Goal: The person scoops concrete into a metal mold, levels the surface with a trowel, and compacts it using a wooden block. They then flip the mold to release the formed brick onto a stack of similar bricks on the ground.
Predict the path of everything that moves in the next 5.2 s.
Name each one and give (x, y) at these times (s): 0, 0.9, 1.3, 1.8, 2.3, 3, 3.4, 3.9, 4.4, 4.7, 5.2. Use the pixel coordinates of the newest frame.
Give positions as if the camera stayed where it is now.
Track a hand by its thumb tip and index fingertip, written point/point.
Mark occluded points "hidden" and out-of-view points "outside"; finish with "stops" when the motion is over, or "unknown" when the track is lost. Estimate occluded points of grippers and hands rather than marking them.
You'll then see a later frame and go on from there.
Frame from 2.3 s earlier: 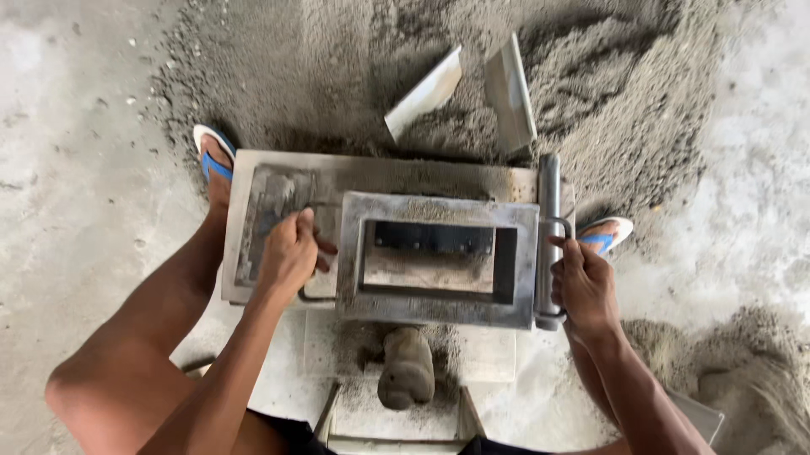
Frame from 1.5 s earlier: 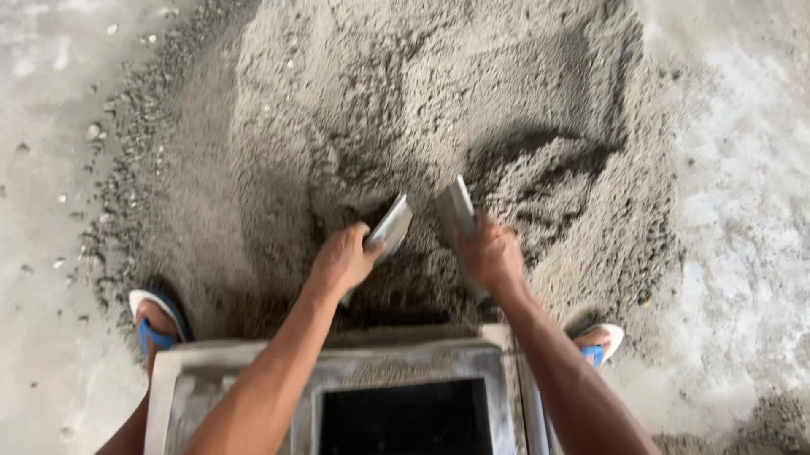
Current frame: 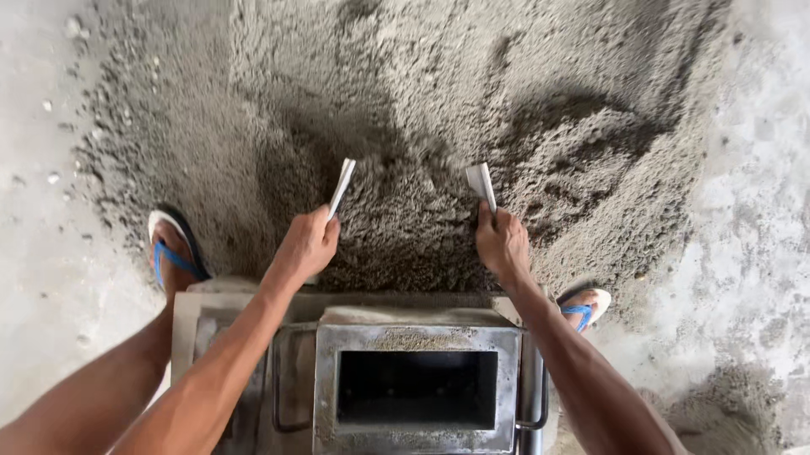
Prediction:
metal scraper plate: (339, 192) (344, 289) (396, 319) (420, 438) (367, 198) (266, 286) (333, 343) (356, 359) (432, 405) (357, 318) (355, 356)
metal scraper plate: (482, 187) (552, 280) (560, 366) outside (421, 271) (386, 303) (383, 429) (480, 402) outside (417, 410) outside
left hand: (333, 229)/(329, 245) (342, 312)/(343, 299) (366, 338)/(356, 316) (368, 421)/(369, 413) (356, 226)/(349, 211) (263, 314)/(251, 280) (329, 410)/(314, 373) (370, 443)/(347, 403) (376, 430)/(410, 397) (339, 399)/(329, 356) (342, 445)/(337, 394)
right hand: (484, 211)/(480, 241) (530, 293)/(503, 305) (559, 378)/(539, 387) outside (458, 276)/(457, 273) (395, 291)/(400, 287) (448, 435)/(410, 421) outside/(496, 412) outside (493, 429)/(493, 431) outside

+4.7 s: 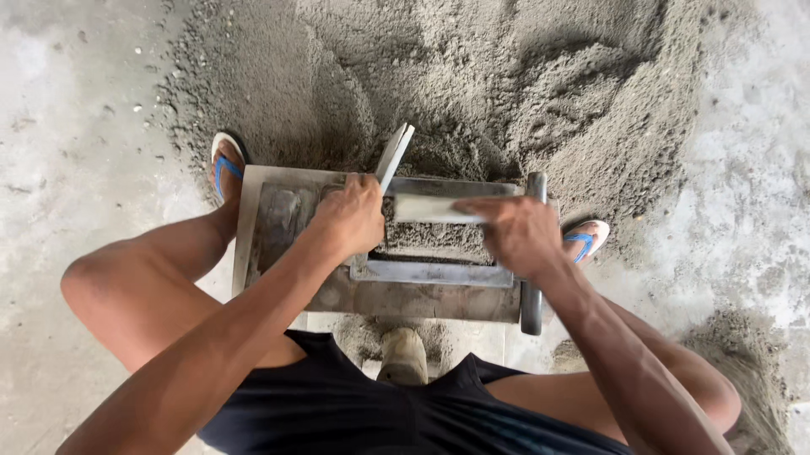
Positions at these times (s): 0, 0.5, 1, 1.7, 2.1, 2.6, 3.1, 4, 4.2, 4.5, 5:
metal scraper plate: (391, 161) (391, 169) (305, 186) (443, 105) (430, 122) stops
metal scraper plate: (438, 209) (499, 241) (597, 224) (470, 101) (487, 121) stops
steel pipe: (533, 253) (533, 253) (533, 253) (533, 253) (533, 253) (533, 253) (533, 253) (533, 253) (533, 253) (539, 255) (606, 248)
wooden press block: hidden hidden hidden hidden hidden hidden (200, 414) (273, 232) (420, 234) (457, 234) (454, 233)
left hand: (376, 219)/(368, 192) (381, 223)/(377, 198) (306, 225)/(303, 193) (431, 122)/(431, 106) (322, 190)/(318, 206) (218, 176)/(220, 197) (200, 368)/(165, 373) (308, 248)/(283, 199) (461, 256)/(441, 214) (496, 265)/(485, 222) (502, 269)/(486, 226)
right hand: (496, 219)/(496, 227) (530, 262)/(513, 243) (592, 253)/(604, 285) (480, 132)/(491, 119) (542, 218)/(545, 213) (487, 190)/(483, 214) (139, 351)/(148, 338) (531, 209)/(541, 186) (537, 241)/(547, 238) (523, 246)/(538, 246) (605, 237)/(592, 235)

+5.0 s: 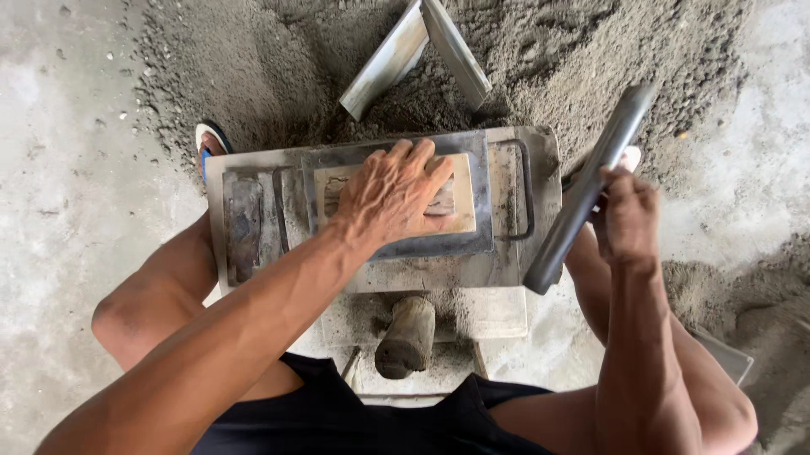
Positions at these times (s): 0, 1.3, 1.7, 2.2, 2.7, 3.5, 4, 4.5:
steel pipe: (590, 187) (474, 207) (447, 226) (425, 272) (436, 251) (498, 186) (501, 176) (501, 176)
wooden press block: (395, 197) (380, 213) (381, 209) (393, 204) (382, 216) (389, 202) (314, 195) (112, 373)
left hand: (460, 232)/(435, 182) (350, 263)/(336, 187) (353, 258)/(339, 183) (356, 257)/(343, 181) (360, 266)/(344, 181) (422, 238)/(407, 185) (352, 235)/(325, 180) (149, 358)/(104, 351)
right hand: (598, 171)/(584, 170) (398, 235)/(382, 262) (412, 250)/(426, 230) (398, 237)/(398, 277) (414, 273)/(410, 252) (497, 219)/(489, 208) (359, 232)/(350, 197) (125, 362)/(114, 338)

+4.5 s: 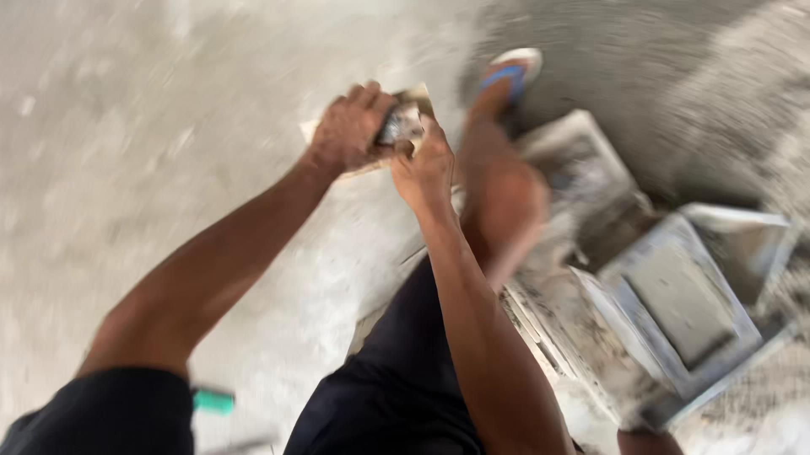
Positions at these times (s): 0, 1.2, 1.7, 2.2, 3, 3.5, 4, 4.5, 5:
flat steel trowel: outside outside outside outside outside outside (740, 399) outside (721, 329)
left hand: (402, 156)/(393, 110) (707, 325)/(741, 296) outside outside outside outside (743, 308)/(759, 289) (736, 260)/(758, 242) (738, 276)/(760, 260)
right hand: (412, 147)/(422, 118) (723, 346)/(742, 309) outside outside outside outside (714, 405)/(715, 413) outside (737, 346)/(780, 362)

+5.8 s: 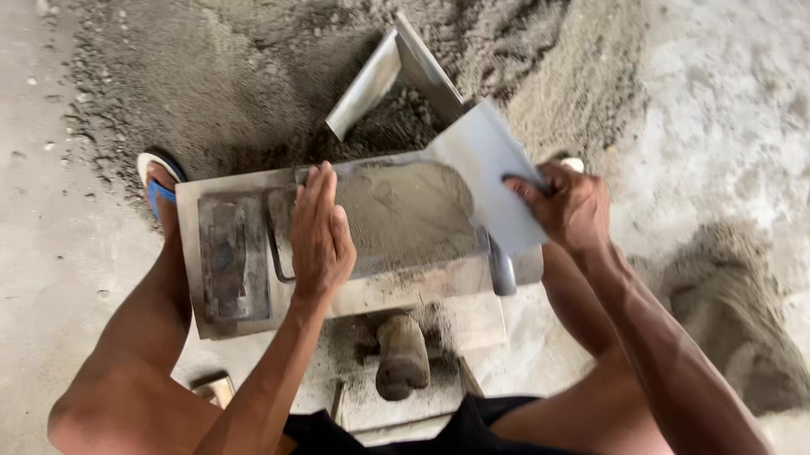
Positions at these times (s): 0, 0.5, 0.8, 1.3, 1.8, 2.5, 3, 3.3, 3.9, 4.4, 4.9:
flat steel trowel: (494, 177) (500, 189) (477, 201) (468, 215) (469, 164) (321, 251) (509, 175) (513, 195) (409, 215) (415, 207) (807, 323)
left hand: (339, 219)/(336, 182) (334, 212)/(333, 176) (264, 230)/(292, 195) (343, 213)/(333, 177) (333, 214)/(331, 176) (222, 247)/(221, 195) (344, 224)/(341, 186) (344, 222)/(340, 184) (347, 219)/(330, 184) (298, 177)/(330, 126) (768, 311)/(774, 296)
right hand: (509, 186)/(535, 178) (494, 204)/(512, 198) (470, 213)/(499, 212) (473, 219)/(522, 186) (480, 195)/(499, 170) (332, 260)/(370, 222) (490, 194)/(525, 165) (498, 203)/(535, 184) (422, 232)/(441, 216) (447, 218)/(452, 228) (760, 348)/outside

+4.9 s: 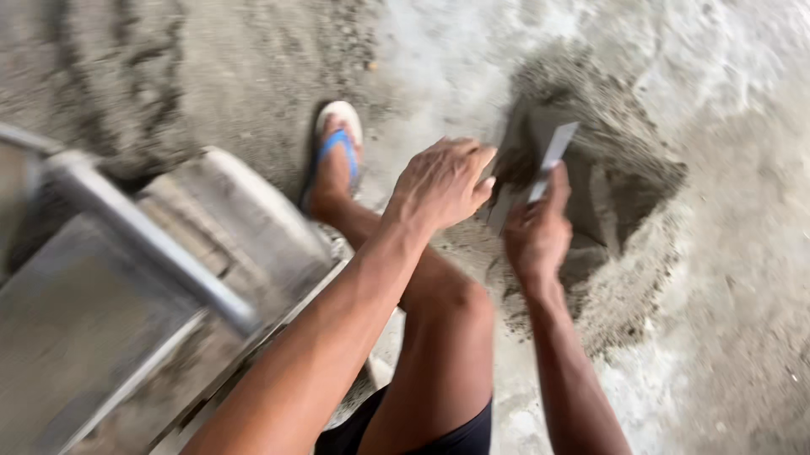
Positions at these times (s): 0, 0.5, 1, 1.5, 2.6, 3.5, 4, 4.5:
steel pipe: (154, 243) (154, 243) (154, 243) (154, 243) (174, 244) outside outside (89, 387)
flat steel trowel: (547, 162) (465, 228) (465, 228) (465, 228) (465, 228) (465, 228) hidden hidden
dark metal press plate: outside outside outside outside (85, 330) (47, 361) (68, 358) (85, 355)
left hand: (490, 181)/(494, 160) (385, 194)/(377, 192) outside outside (114, 352)/(65, 328) (69, 406)/outside (88, 420)/outside (89, 402)/outside
right hand: (529, 210)/(559, 174) (457, 168)/(459, 168) outside outside (227, 251)/(241, 251) outside outside/(6, 436) (10, 376)/(91, 376)

